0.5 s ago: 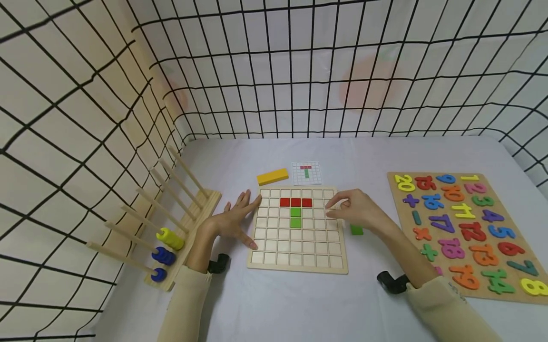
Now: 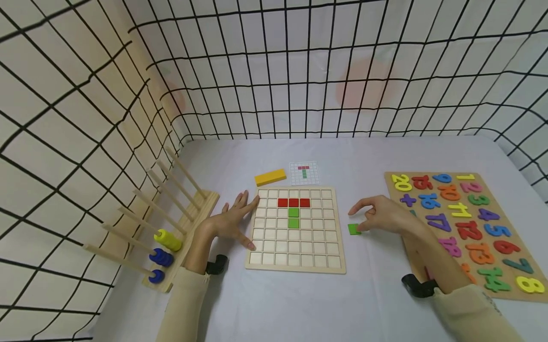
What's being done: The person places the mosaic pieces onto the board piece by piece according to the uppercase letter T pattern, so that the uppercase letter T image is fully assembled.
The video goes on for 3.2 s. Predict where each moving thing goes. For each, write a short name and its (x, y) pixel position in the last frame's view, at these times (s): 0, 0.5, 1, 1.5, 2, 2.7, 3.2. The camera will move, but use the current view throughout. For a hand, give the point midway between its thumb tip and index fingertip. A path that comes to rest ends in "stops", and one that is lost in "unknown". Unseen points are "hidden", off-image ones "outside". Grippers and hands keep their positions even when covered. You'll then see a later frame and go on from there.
green square mosaic tile: (354, 229) (354, 229) (354, 228) (353, 227) (332, 214) (295, 231) (294, 233)
right hand: (356, 222) (358, 230) (358, 229) (359, 227) (338, 215) (301, 234) (300, 237)

